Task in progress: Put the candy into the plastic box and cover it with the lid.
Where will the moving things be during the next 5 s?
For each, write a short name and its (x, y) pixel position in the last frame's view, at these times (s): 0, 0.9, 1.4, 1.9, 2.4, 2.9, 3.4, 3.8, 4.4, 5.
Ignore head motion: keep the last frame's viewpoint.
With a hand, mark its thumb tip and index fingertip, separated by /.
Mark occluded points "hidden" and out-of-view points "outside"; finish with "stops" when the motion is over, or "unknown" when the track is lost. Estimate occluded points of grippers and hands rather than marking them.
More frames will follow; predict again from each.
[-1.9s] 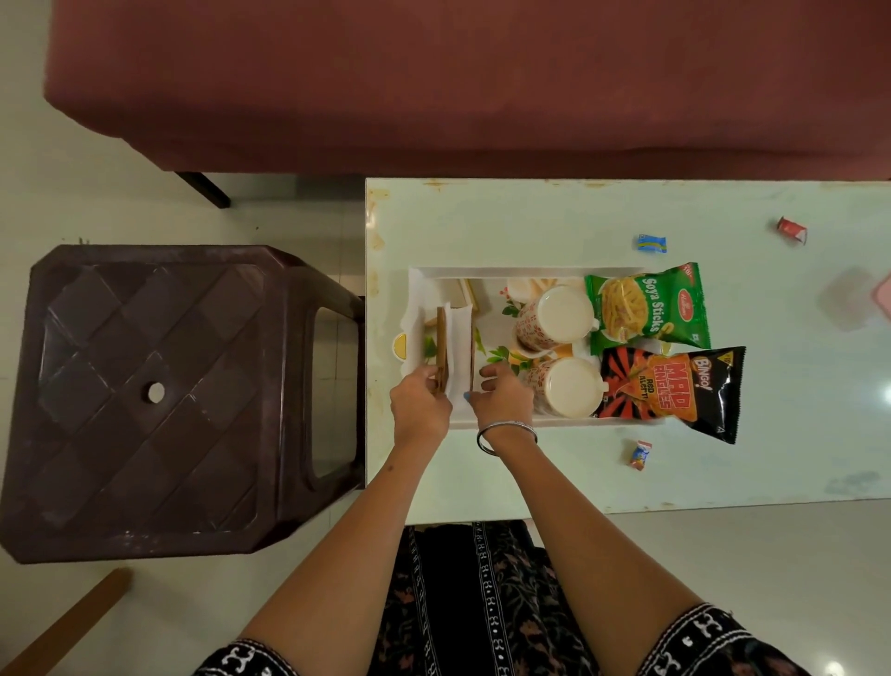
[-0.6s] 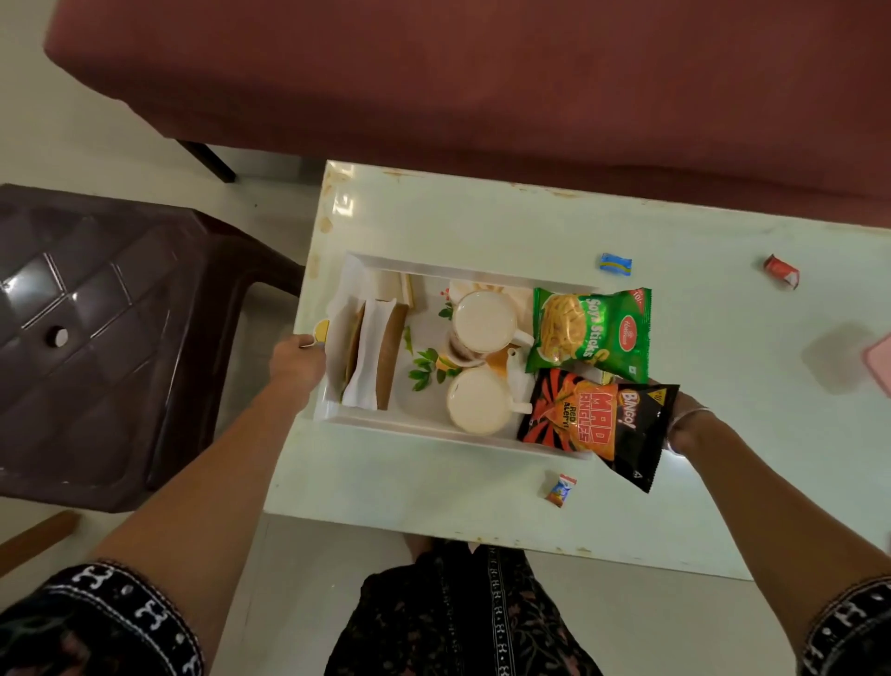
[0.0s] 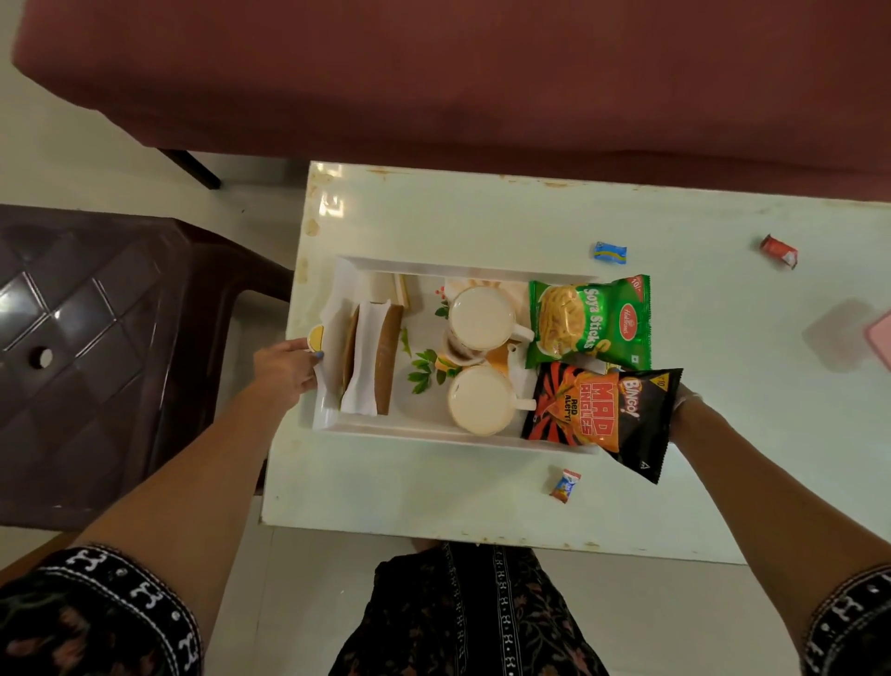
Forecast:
brown tissue holder with white tissues: (372, 358) (531, 377) (547, 381) (550, 382) (559, 382) stops
white tray with mugs and snack bags: (468, 357) (630, 372) (641, 377) (649, 379) (659, 385) stops
pink plastic lid: (881, 340) (881, 340) (881, 340) (881, 340) (881, 340) (881, 340) (881, 340) outside outside outside
clear plastic box: (877, 344) (877, 344) (877, 344) (877, 344) (877, 344) (877, 344) (877, 344) outside (865, 447) (865, 458)
left hand: (326, 357)/(317, 344) (489, 381)/(487, 370) (500, 387)/(500, 373) (508, 380)/(517, 380) (540, 365)/(516, 362) (878, 545)/outside outside outside/(874, 435) (888, 441)/(873, 442) (874, 459)/(890, 471)
right hand: (634, 367)/(620, 380) (827, 381)/(802, 390) (824, 393)/(808, 398) (814, 394)/(791, 399) outside outside (862, 358)/(870, 332) outside outside outside

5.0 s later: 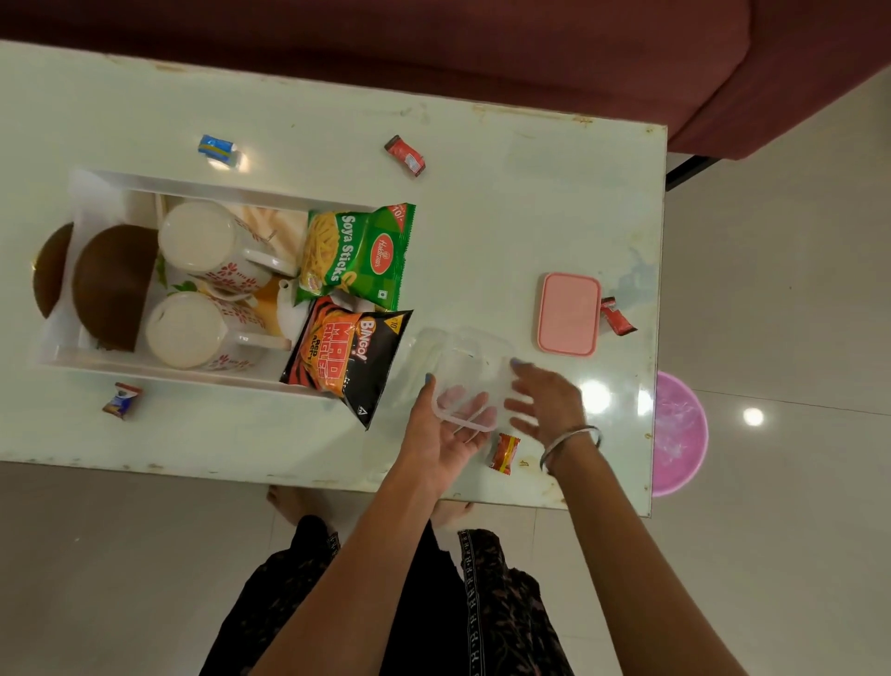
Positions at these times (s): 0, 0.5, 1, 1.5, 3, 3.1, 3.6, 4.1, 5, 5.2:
clear plastic box: (472, 381) (466, 356) stops
blue and orange wrapped candy: (123, 400) (123, 400) (124, 397) (295, 469) (474, 365) stops
orange and yellow wrapped candy: (503, 452) (503, 452) (494, 441) (472, 440) (479, 336) stops
red wrapped candy: (617, 316) (617, 316) (617, 316) (617, 316) (620, 333) (563, 326) (467, 349) stops
red wrapped candy: (405, 155) (405, 155) (405, 155) (405, 155) (405, 155) (405, 155) (405, 155) (401, 150) (438, 207) (488, 233)
blue wrapped candy: (216, 148) (216, 148) (216, 148) (216, 148) (216, 148) (216, 148) (216, 148) (237, 139) (282, 120) (404, 223)
left hand: (439, 374)/(471, 390) (378, 450)/(390, 457) (138, 412)/(103, 392) (298, 475)/(296, 470) (457, 395)/(469, 376) (459, 397)/(471, 379) (410, 325)/(411, 289) (222, 105)/(219, 85) (293, 130)/(290, 111) (418, 239)/(421, 211)
right hand: (510, 374)/(518, 374) (535, 405)/(540, 393) (480, 447)/(490, 434) (463, 444)/(462, 430) (612, 337)/(612, 331) (567, 335)/(574, 336) (486, 291)/(487, 285) (425, 191)/(406, 148) (457, 221)/(447, 217) (493, 256)/(488, 256)

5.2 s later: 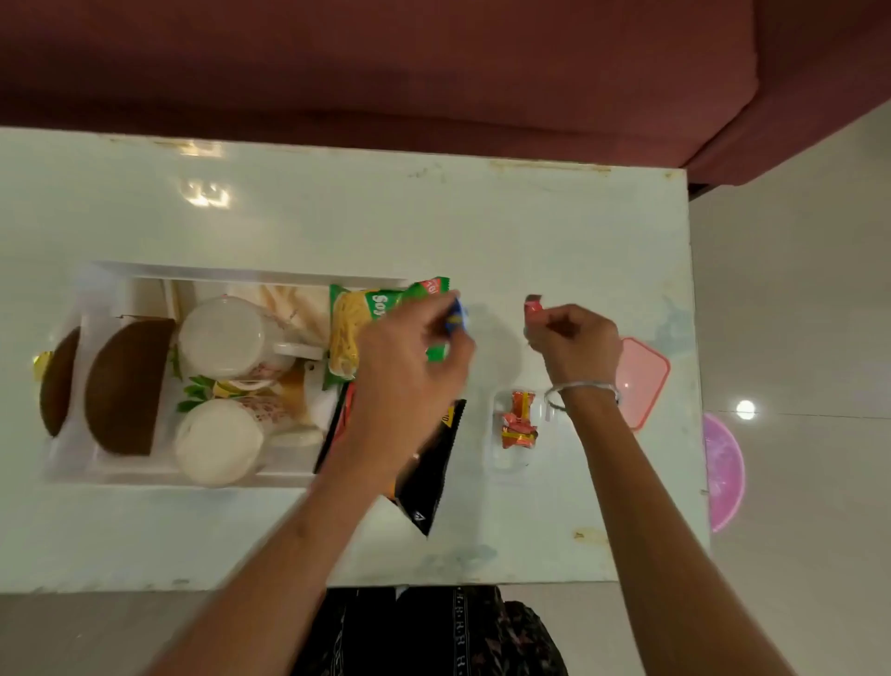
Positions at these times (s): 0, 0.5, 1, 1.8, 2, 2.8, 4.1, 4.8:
pink plastic lid: (636, 382) (636, 382) (630, 379) (545, 423) (528, 434) (518, 438) (521, 431) (493, 418)
clear plastic box: (519, 429) (519, 429) (513, 436) (509, 427) (513, 432) (512, 434) (516, 430) (491, 413)
red wrapped candy: (533, 308) (535, 440) (518, 455) (518, 455) hidden hidden hidden hidden
blue wrapped candy: (455, 316) (512, 445) (494, 449) (494, 449) (494, 449) hidden hidden hidden
left hand: (474, 337)/(473, 303) (511, 449)/(514, 440) (510, 474)/(502, 425) (482, 478)/(482, 431) (479, 476)/(485, 433) (509, 478)/(484, 395) (510, 457)/(485, 374) (467, 579)/(465, 523)
right hand: (537, 328)/(532, 330) (535, 450)/(545, 441) (584, 382)/(660, 372) (515, 449)/(535, 413) (499, 458)/(516, 423) (521, 468)/(549, 397) (532, 493)/(534, 389) (521, 423)/(521, 416)

